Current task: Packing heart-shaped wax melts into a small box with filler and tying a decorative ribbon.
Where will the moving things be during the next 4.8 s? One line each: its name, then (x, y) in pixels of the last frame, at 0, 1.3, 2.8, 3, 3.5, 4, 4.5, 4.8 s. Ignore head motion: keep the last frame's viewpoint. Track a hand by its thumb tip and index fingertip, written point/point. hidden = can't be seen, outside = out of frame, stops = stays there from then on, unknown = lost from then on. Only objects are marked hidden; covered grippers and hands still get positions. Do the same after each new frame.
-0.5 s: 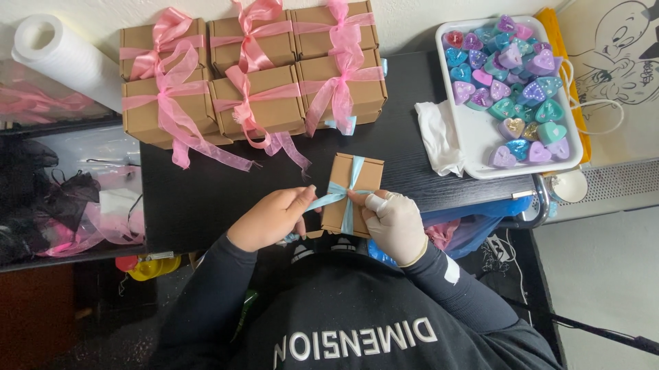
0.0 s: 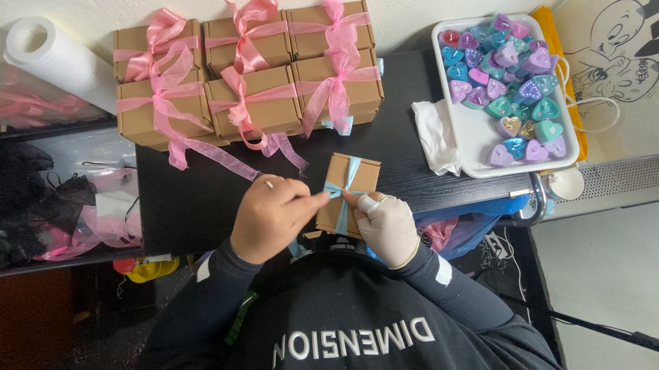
light blue satin ribbon: (344, 192) (341, 195) (332, 201) (337, 196) (340, 192) (341, 194) (346, 194) (347, 195)
left hand: (317, 202)/(322, 194) (326, 263)/(315, 247) (316, 230)/(316, 223) (331, 204)/(330, 195) (341, 197)/(338, 180) (343, 199)/(346, 185) (338, 194)/(333, 196) (340, 198)/(333, 187)
right hand: (358, 208)/(346, 192) (359, 208)/(345, 193) (357, 209)/(342, 197) (357, 209)/(342, 196) (360, 205)/(348, 196) (363, 198)/(368, 184) (382, 191)/(367, 179) (377, 212)/(372, 188)

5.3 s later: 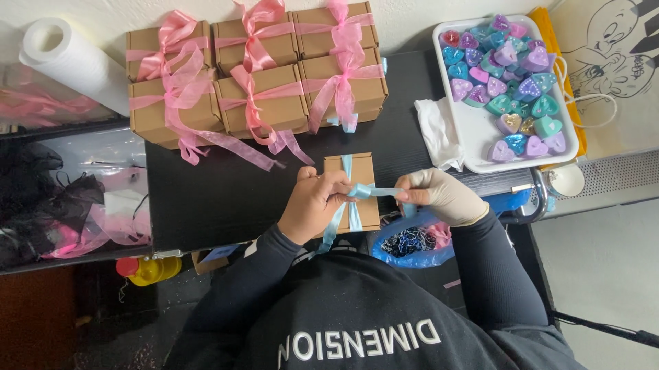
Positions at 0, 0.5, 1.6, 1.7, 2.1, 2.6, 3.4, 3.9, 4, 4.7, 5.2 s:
small brown cardboard box: (351, 192) (351, 194) (352, 201) (355, 201) (355, 202) (356, 202) (363, 200) stops
left hand: (348, 192)/(345, 181) (358, 198)/(356, 146) (356, 199)/(364, 194) (356, 199)/(361, 183) (356, 204)/(350, 171) (326, 197)/(312, 174) (322, 206)/(308, 188) (319, 206)/(309, 186) (319, 206)/(307, 187) (311, 208)/(301, 187) (318, 212)/(308, 193)
right hand: (399, 195)/(400, 203) (351, 199)/(351, 206) (362, 196)/(382, 190) (364, 201)/(376, 179) (368, 190)/(373, 195) (384, 182)/(397, 196) (386, 202)/(389, 182) (403, 191)/(406, 191) (412, 188)/(411, 189) (412, 192)/(407, 182) (427, 177)/(430, 161)

